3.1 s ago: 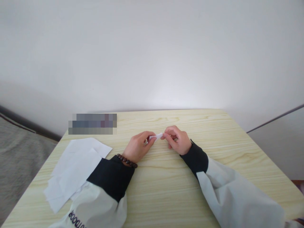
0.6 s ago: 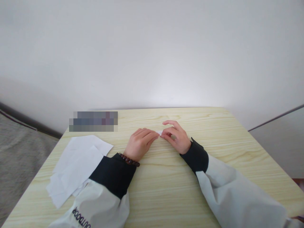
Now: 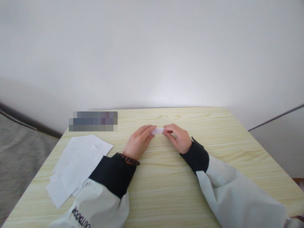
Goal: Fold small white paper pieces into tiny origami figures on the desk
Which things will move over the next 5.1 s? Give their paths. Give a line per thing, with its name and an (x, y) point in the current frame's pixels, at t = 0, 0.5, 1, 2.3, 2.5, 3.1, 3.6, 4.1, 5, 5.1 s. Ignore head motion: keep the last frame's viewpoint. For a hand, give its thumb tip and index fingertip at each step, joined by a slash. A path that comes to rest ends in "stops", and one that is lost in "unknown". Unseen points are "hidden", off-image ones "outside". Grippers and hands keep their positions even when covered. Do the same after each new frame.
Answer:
small folded white paper: (158, 131) (157, 133) (156, 136) (155, 140) (155, 140) (155, 140) (155, 139) (159, 133) stops
left hand: (154, 134)/(158, 127) (156, 136)/(157, 134) (158, 135)/(158, 136) (160, 139)/(160, 141) (160, 138)/(160, 141) (160, 138)/(159, 141) (160, 138)/(159, 139) (158, 136)/(157, 131) (158, 135)/(155, 133) (158, 135)/(155, 134)
right hand: (166, 132)/(164, 134) (165, 132)/(164, 130) (163, 136)/(161, 136) (163, 142)/(162, 145) (164, 142)/(161, 145) (164, 142)/(161, 146) (164, 140)/(163, 144) (165, 134)/(164, 131) (164, 136)/(163, 135) (164, 137)/(163, 136)

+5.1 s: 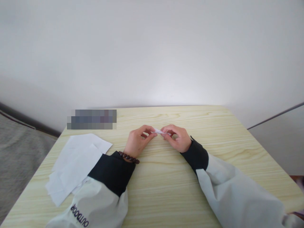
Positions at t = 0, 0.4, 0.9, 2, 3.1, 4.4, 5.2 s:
right hand: (164, 135)/(162, 134) (163, 135)/(162, 135) (162, 135)/(163, 134) (164, 134)/(162, 135) (164, 132)/(160, 128) (163, 131)/(161, 131) (161, 134)/(160, 134)

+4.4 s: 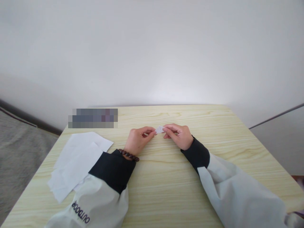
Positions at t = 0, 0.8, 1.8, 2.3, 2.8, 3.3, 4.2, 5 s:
left hand: (157, 133)/(156, 132) (157, 134)/(157, 135) (157, 130)/(160, 133) (157, 133)/(158, 137) (157, 135)/(158, 137) (159, 138)/(160, 125) (160, 137)/(157, 126) (156, 135)/(159, 130)
right hand: (164, 130)/(162, 130) (162, 133)/(160, 133) (164, 130)/(163, 131) (162, 131)/(162, 133) (162, 134)/(161, 136) (161, 133)/(161, 133) (162, 135)/(162, 135) (163, 134)/(164, 137)

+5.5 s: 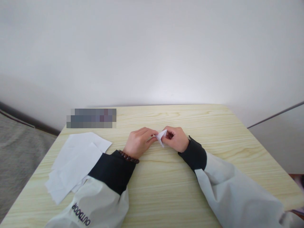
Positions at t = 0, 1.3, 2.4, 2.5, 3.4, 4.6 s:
small folded white paper: (161, 137) (158, 132) (158, 132) (158, 131) (158, 139) (158, 133)
right hand: (160, 137)/(166, 140) (160, 139)/(159, 131) (159, 137)/(162, 137) (159, 136)/(162, 137) (158, 138)/(161, 141) (162, 133)/(164, 140)

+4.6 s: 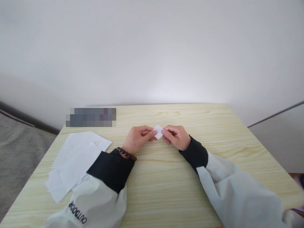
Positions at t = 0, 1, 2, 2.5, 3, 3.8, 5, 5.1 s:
left hand: (158, 132)/(157, 134) (160, 135)/(159, 133) (160, 138)/(157, 143) (160, 134)/(157, 138) (161, 136)/(157, 139) (160, 135)/(158, 135) stops

